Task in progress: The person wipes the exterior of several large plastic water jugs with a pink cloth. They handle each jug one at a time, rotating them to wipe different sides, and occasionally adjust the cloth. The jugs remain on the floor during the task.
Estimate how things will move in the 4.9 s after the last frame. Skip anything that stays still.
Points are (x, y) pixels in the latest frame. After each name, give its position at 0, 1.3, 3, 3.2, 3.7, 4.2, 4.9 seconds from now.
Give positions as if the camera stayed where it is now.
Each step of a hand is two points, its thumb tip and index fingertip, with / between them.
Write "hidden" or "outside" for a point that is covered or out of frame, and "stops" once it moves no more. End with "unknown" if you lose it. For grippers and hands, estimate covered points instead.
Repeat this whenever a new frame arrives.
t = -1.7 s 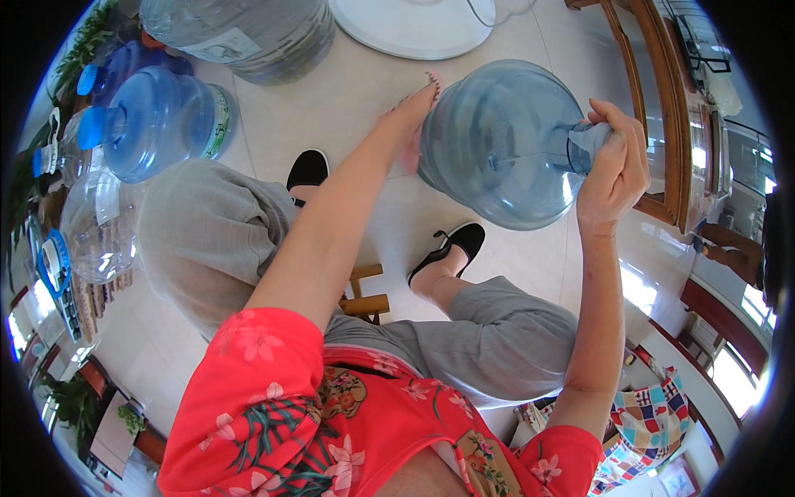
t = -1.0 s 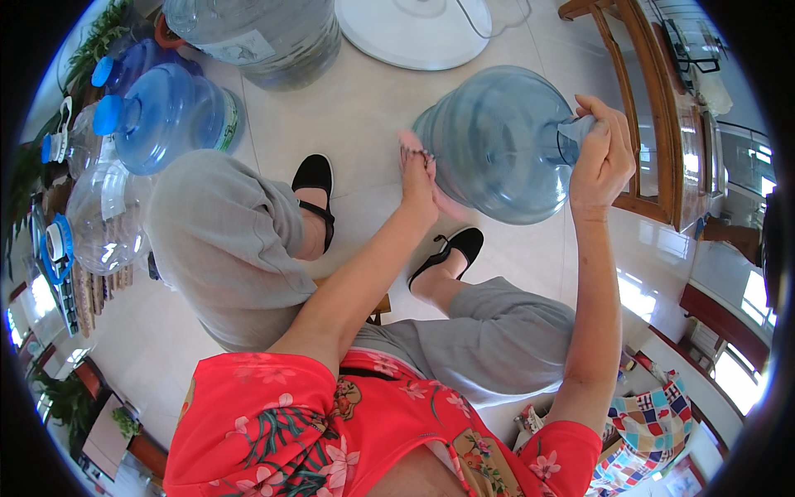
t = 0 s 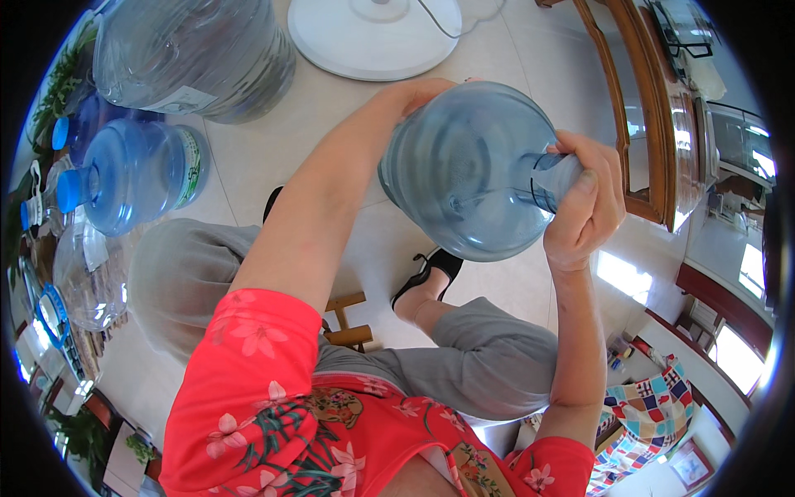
translucent gray-blue water jug with white cap: (472, 170) (487, 189) (487, 221) (479, 214) (471, 218) (484, 172) (480, 216)
pink cloth with dark trim: hidden (413, 122) (451, 121) (520, 109) (481, 122) (451, 223) (530, 135)
left hand: (479, 94)/(477, 110) (408, 133)/(417, 153) (481, 159)/(468, 123) (545, 125)/(528, 125) (472, 141)/(488, 128) (450, 274)/(464, 250) (563, 148)/(544, 144)
right hand: (582, 170)/(566, 138) (545, 174)/(576, 152) (537, 185)/(568, 158) (534, 181)/(568, 156) (534, 184)/(568, 158) (528, 180)/(581, 158) (525, 185)/(585, 162)

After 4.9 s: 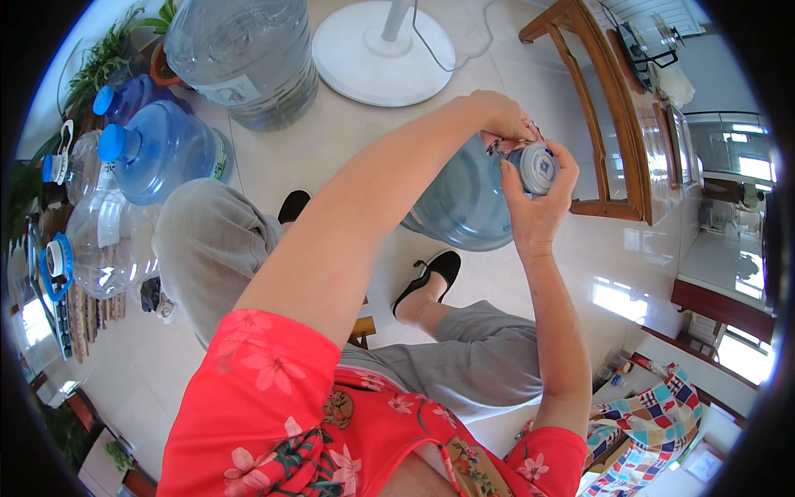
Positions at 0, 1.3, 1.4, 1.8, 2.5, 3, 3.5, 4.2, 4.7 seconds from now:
translucent gray-blue water jug with white cap: (470, 193) (456, 180) (455, 178) (457, 175) (470, 175) (461, 177) (449, 195) (442, 193) (442, 189)
pink cloth with dark trim: (509, 140) (433, 113) (451, 103) (444, 121) (404, 186) (433, 119) (384, 191) (469, 118) (417, 135)
left hand: (536, 147)/(522, 149) (461, 117)/(471, 108) (469, 121)/(475, 112) (446, 133)/(447, 136) (415, 182)/(414, 179) (428, 117)/(428, 132) (381, 193)/(378, 189) (479, 129)/(482, 136) (442, 152)/(448, 149)
right hand: (503, 165)/(548, 143) (509, 165)/(554, 143) (510, 169)/(555, 144) (510, 176)/(555, 148) (518, 159)/(559, 148) (512, 175)/(543, 143) (502, 224)/(510, 162) (502, 184)/(513, 171) (500, 181)/(511, 170)

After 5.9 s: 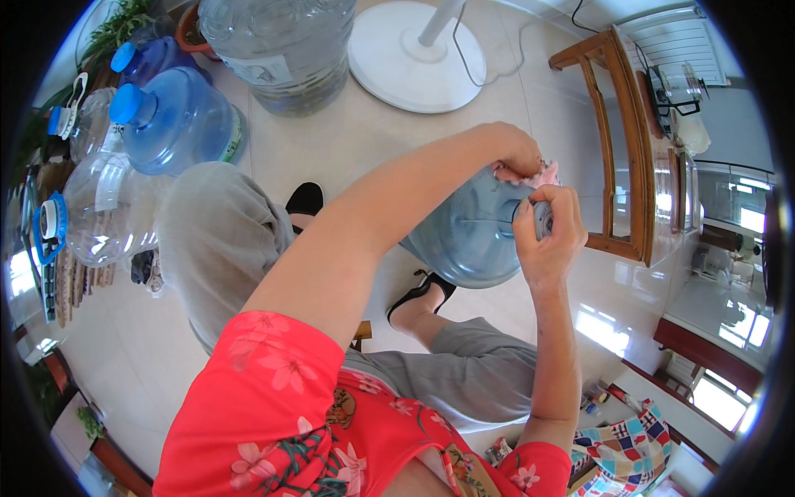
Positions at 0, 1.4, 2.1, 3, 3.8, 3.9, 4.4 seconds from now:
translucent gray-blue water jug with white cap: (472, 227) (468, 210) (457, 213) (444, 216) (452, 208) (453, 207) (464, 219)
pink cloth with dark trim: (532, 175) (429, 151) (426, 143) (387, 180) (451, 149) (439, 148) (387, 176)
left hand: (514, 180)/(516, 183) (438, 158)/(438, 161) (453, 157)/(465, 150) (412, 173)/(414, 165) (469, 163)/(472, 165) (459, 161)/(462, 164) (392, 166)/(402, 163)
right hand: (524, 204)/(537, 199) (524, 210)/(542, 196) (507, 227)/(515, 205) (499, 224)/(517, 205) (494, 227)/(512, 208) (493, 224)/(511, 207) (497, 213)/(515, 200)

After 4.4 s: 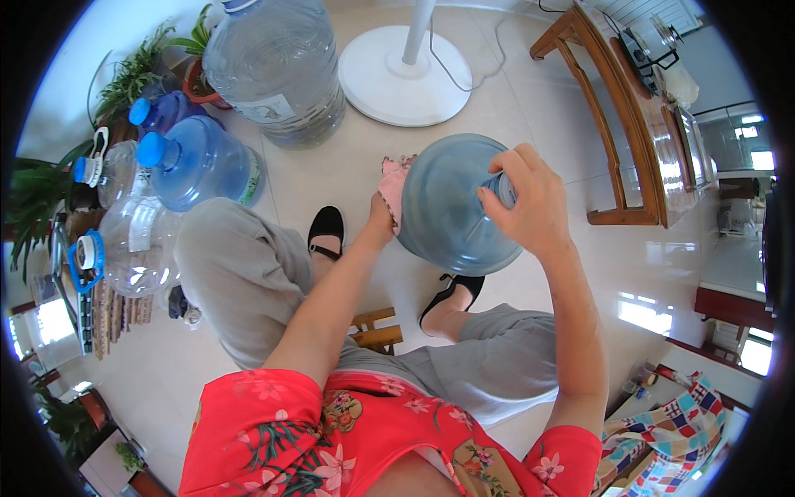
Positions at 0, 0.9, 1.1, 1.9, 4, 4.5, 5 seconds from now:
translucent gray-blue water jug with white cap: (460, 204) (459, 216) (458, 219) (436, 192) hidden hidden hidden
pink cloth with dark trim: (395, 189) (407, 153) (417, 149) (391, 153) hidden hidden hidden
left hand: (398, 178)/(407, 175) (418, 141)/(430, 115) (430, 143)/(440, 120) (392, 129)/(394, 132) unknown
right hand: (489, 193)/(501, 175) (446, 167)/(490, 132) (457, 176)/(512, 145) (419, 174)/(447, 136) (493, 241)/(486, 206) (506, 245)/(505, 206) (491, 246)/(489, 186)

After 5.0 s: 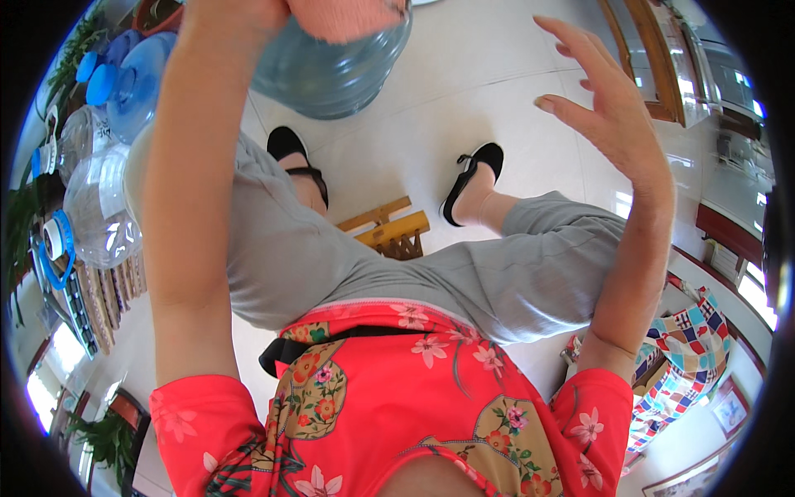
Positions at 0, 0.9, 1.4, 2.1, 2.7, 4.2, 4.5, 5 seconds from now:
translucent gray-blue water jug with white cap: hidden (339, 37) (345, 20) (317, 32) stops
pink cloth with dark trim: hidden outside outside outside (479, 55) (437, 130) (439, 155) (479, 100)
small wooden stool: (389, 229) (389, 229) (389, 229) (389, 229) (389, 229) hidden hidden (395, 213)
right hand: (548, 100)/(544, 31) (427, 182)/(404, 133) (380, 195)/(354, 152) (371, 115)/(359, 67) (501, 61)/(512, 24) (463, 139)/(463, 99) (475, 166)/(469, 129) (514, 115)/(496, 95)

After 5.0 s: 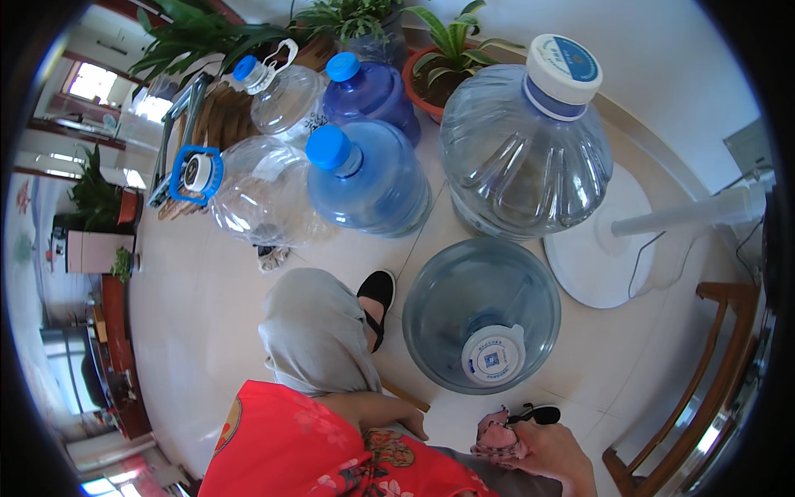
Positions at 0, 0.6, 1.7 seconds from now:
pink cloth with dark trim: (499, 436) (555, 388) (611, 370)
small wooden stool: (407, 398) (452, 415) (472, 445)
left hand: (427, 443)/(409, 439) (502, 451)/(489, 447) (529, 431)/(531, 413)
right hand: (498, 464)/(512, 441) (554, 401)/(568, 381) (613, 379)/(625, 356)

